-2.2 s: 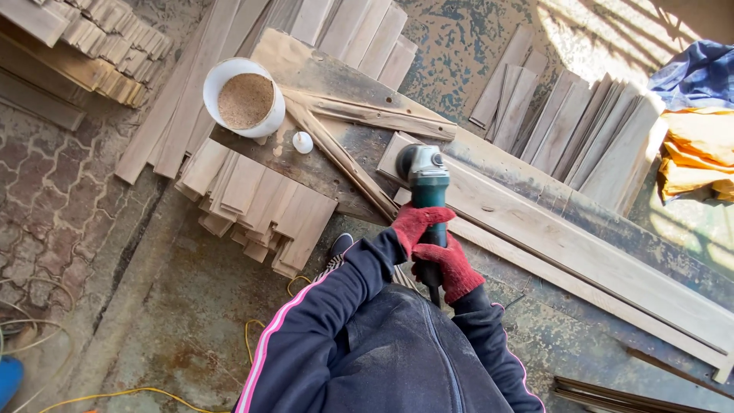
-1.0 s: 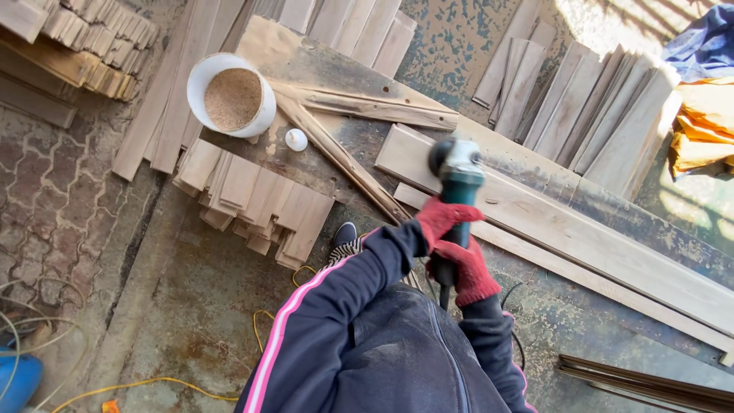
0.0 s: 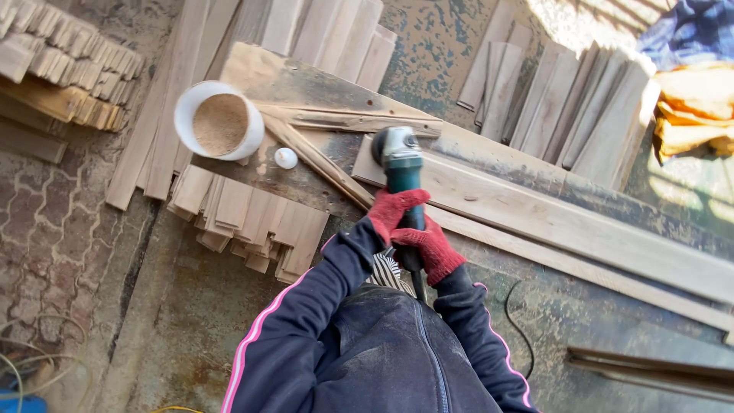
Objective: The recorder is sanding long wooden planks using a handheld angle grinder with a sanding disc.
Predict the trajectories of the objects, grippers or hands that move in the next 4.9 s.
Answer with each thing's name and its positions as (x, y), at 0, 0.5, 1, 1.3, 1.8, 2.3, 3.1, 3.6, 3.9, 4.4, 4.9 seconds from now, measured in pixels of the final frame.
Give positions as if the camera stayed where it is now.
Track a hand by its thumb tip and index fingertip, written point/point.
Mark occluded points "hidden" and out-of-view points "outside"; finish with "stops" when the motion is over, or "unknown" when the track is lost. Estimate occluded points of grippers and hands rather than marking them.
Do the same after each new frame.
teal and silver angle grinder: (404, 181) (502, 230) (472, 221) (424, 210) (505, 243) (411, 210) (462, 222) (507, 245) (463, 228) (409, 206) (498, 237)
left hand: (422, 194)/(413, 190) (509, 253)/(499, 239) (486, 245)/(475, 230) (451, 225)/(441, 218) (517, 267)/(505, 251) (436, 227)/(425, 218) (486, 241)/(473, 229) (516, 266)/(502, 249) (480, 248)/(467, 233) (432, 216)/(423, 209) (513, 258)/(497, 242)
right hand: (389, 234)/(400, 223) (466, 276)/(475, 265) (445, 274)/(454, 263) (413, 267)/(425, 254) (469, 280)/(473, 278) (396, 261)/(408, 254) (444, 272)/(453, 266) (467, 284)/(472, 277) (432, 276)/(440, 270) (398, 256)/(407, 250) (459, 278)/(463, 273)

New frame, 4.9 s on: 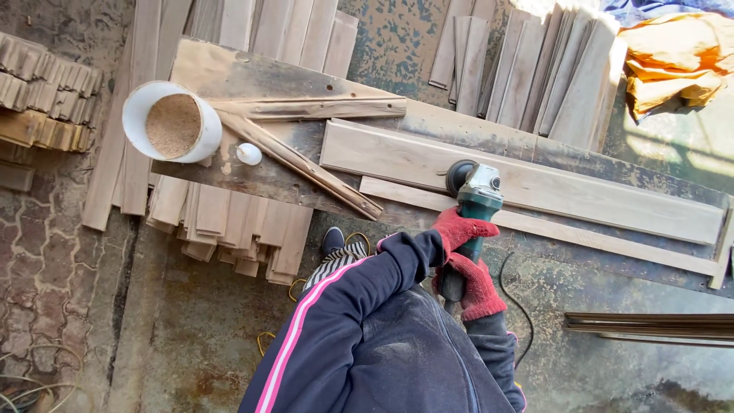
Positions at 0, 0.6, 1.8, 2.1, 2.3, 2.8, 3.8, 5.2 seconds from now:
teal and silver angle grinder: (476, 211) (401, 197) (444, 203) (521, 222) (507, 223) (525, 224) (519, 220) (416, 197)
left hand: (494, 231)/(478, 217) (425, 201)/(413, 200) (468, 211)/(454, 209) (536, 237)/(516, 227) (526, 238)/(508, 228) (533, 238)/(515, 224) (536, 235)/(517, 222) (439, 206)/(424, 201)
right hand: (440, 257)/(445, 252) (400, 247)/(409, 237) (447, 251)/(453, 243) (499, 264)/(499, 264) (486, 267)/(489, 264) (503, 264)/(503, 259) (498, 264)/(498, 260) (414, 248)/(421, 239)

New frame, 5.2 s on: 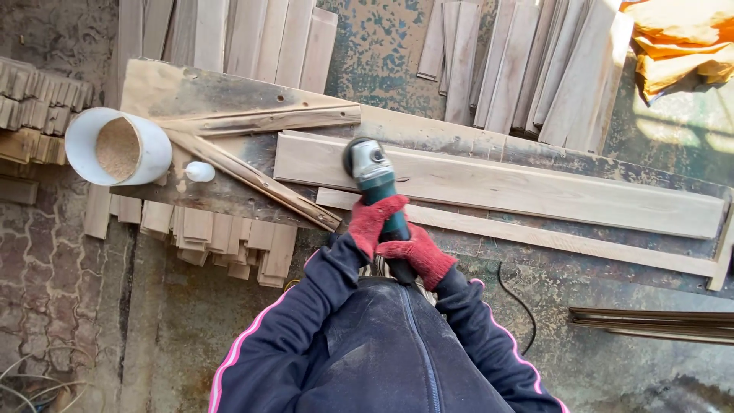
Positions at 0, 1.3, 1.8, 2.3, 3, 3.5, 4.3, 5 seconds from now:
teal and silver angle grinder: (380, 193) (523, 209) (391, 185) (341, 189) (512, 216) (439, 195) (331, 181) (503, 210)
left hand: (404, 201)/(392, 196) (548, 228)/(523, 214) (416, 196)/(403, 187) (368, 195)/(358, 190) (533, 240)/(515, 222) (467, 211)/(451, 199) (354, 186)/(345, 182) (527, 231)/(508, 216)
right hand: (378, 248)/(388, 236) (495, 259)/(496, 252) (374, 246)/(384, 237) (334, 243)/(348, 236) (478, 262)/(480, 256) (414, 256)/(419, 245) (324, 234)/(337, 229) (470, 261)/(471, 252)

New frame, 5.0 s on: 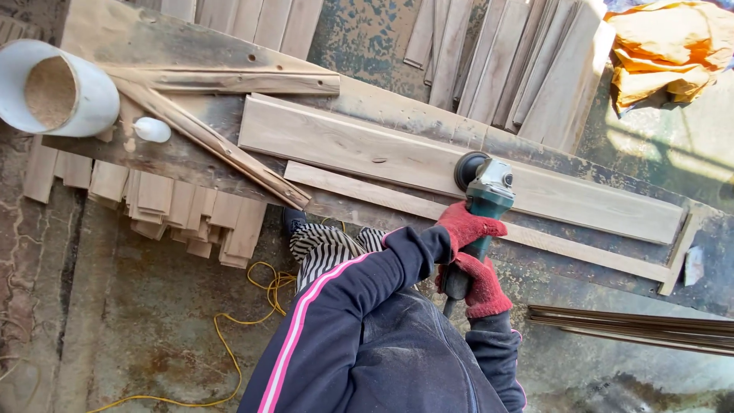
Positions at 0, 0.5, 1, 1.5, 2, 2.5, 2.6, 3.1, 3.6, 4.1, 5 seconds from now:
teal and silver angle grinder: (484, 210) (404, 192) (310, 185) (447, 213) (473, 221) (390, 204) (406, 202) (460, 214) (412, 196) (537, 225) (438, 195)
left hand: (505, 233)/(488, 216) (431, 206)/(416, 193) (339, 195)/(327, 182) (463, 229)/(451, 213) (491, 240)/(474, 223) (419, 219)/(406, 209) (434, 220)/(421, 208) (448, 251)/(466, 221) (437, 203)/(417, 197) (552, 241)/(531, 226) (460, 201)/(439, 198)
right hand: (448, 259)/(449, 250) (381, 256)/(386, 245) (303, 241)/(318, 229) (420, 265)/(426, 257) (444, 274)/(449, 263) (387, 262)/(394, 245) (401, 259)/(408, 245) (438, 257)/(440, 252) (409, 245)/(415, 234) (516, 261)/(516, 261) (439, 241)/(441, 232)

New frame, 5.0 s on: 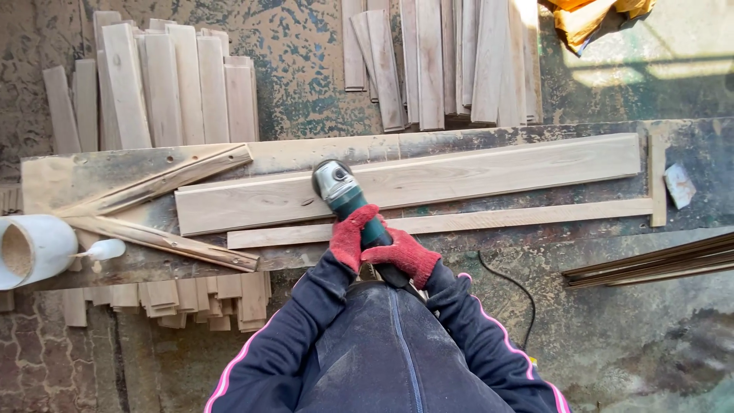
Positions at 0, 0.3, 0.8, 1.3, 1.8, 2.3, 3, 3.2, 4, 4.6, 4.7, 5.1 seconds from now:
teal and silver angle grinder: (353, 210) (436, 203) (397, 197) (474, 193) (343, 209) (407, 208) (362, 216) (409, 208) (394, 213) (399, 205) (431, 202) (413, 197)
left hand: (378, 208)/(366, 210) (457, 211)/(442, 203) (425, 203)/(411, 199) (492, 203)/(475, 195) (372, 209)/(362, 209) (430, 214)/(415, 207) (391, 216)/(377, 215) (429, 212)/(414, 206) (415, 216)/(400, 211) (423, 209)/(409, 202) (451, 208)/(434, 199) (437, 199)/(418, 193)
right hand: (359, 258)/(368, 245) (426, 254)/(434, 248) (402, 248)/(409, 238) (455, 240)/(460, 239) (351, 262)/(360, 247) (405, 262)/(412, 252) (371, 270)/(378, 252) (401, 263)/(410, 252) (389, 268)/(397, 254) (398, 257)/(406, 246) (421, 255)/(429, 247) (415, 247)/(422, 239)

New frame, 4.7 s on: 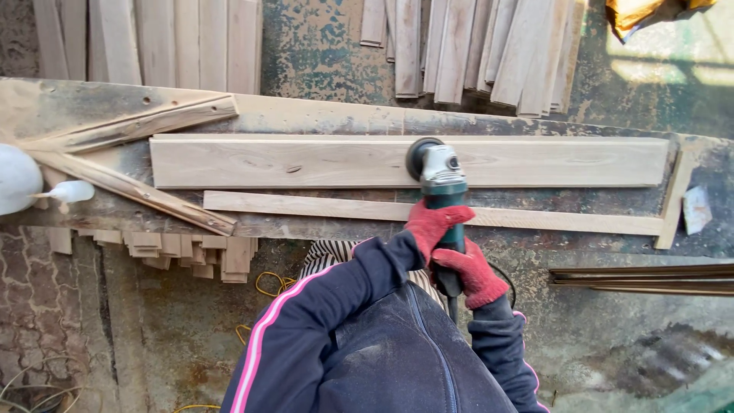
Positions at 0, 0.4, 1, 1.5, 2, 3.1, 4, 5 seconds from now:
teal and silver angle grinder: (445, 202) (427, 193) (495, 197) (415, 204) (476, 211) (268, 197) (479, 195) (215, 187)
left hand: (465, 212)/(448, 198) (452, 200)/(432, 188) (519, 214)/(498, 200) (447, 213)/(426, 206) (498, 227)/(480, 212) (297, 196)/(293, 193) (505, 211)/(487, 196) (245, 179)/(250, 183)
right hand: (426, 257)/(435, 249) (420, 247)/(429, 239) (470, 253)/(476, 249) (419, 265)/(423, 244) (452, 271)/(460, 264) (264, 253)/(281, 237) (455, 246)/(457, 248) (213, 239)/(233, 224)

